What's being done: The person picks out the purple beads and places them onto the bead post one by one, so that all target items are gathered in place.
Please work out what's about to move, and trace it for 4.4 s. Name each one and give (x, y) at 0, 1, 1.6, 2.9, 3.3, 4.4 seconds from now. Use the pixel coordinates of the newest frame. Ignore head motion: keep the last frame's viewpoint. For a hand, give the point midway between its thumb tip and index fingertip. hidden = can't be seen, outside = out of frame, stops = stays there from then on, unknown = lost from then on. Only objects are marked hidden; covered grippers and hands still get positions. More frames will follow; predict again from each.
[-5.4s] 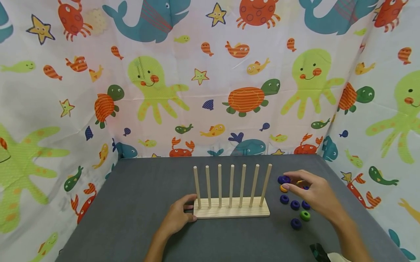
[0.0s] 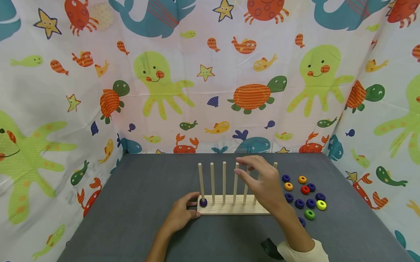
purple bead: (302, 222) (302, 222) (302, 222) (302, 222) (299, 222) (294, 209)
right hand: (238, 166) (273, 185) (288, 193) (297, 212) (298, 215) (293, 206)

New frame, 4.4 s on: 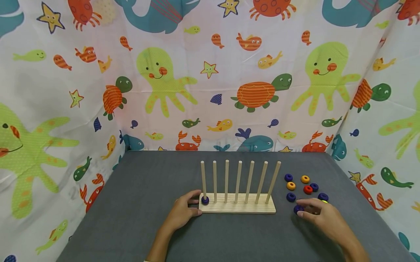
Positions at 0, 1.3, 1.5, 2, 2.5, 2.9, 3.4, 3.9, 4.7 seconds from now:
purple bead: (299, 210) (296, 178) (292, 175) (273, 170) (253, 168) (242, 166) (229, 164) (215, 162) (204, 162)
right hand: (295, 206) (293, 178) (290, 175) (274, 171) (255, 169) (244, 167) (231, 165) (218, 163) (206, 162)

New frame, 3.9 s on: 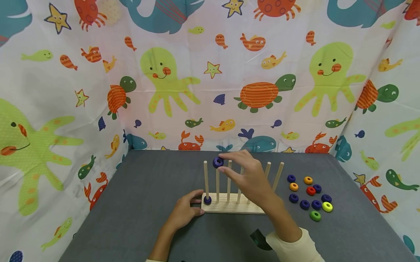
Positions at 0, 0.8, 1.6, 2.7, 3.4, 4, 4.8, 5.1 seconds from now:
purple bead: (218, 162) (207, 162) (207, 196) stops
right hand: (221, 163) (209, 162) (209, 161) (255, 161) (300, 168) (320, 175) (332, 188) (331, 191)

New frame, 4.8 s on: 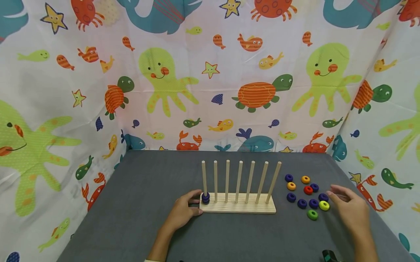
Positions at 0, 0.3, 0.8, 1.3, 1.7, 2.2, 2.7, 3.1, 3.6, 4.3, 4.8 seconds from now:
purple bead: (324, 197) (324, 197) (324, 197) (324, 197) (323, 197) (323, 198) (325, 193) (320, 185) (310, 171) (287, 157) (270, 155)
right hand: (329, 187) (328, 190) (328, 193) (328, 195) (325, 195) (324, 195) (326, 190) (320, 182) (309, 170) (288, 157) (272, 155)

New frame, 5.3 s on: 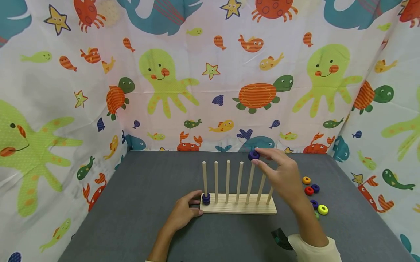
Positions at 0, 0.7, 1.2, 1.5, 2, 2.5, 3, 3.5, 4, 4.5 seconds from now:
purple bead: (253, 156) (221, 158) (210, 162) (207, 161) (205, 161) (206, 193) stops
right hand: (256, 156) (224, 158) (213, 162) (209, 162) (207, 160) (210, 161) (234, 161) (261, 165) (285, 172) (303, 177)

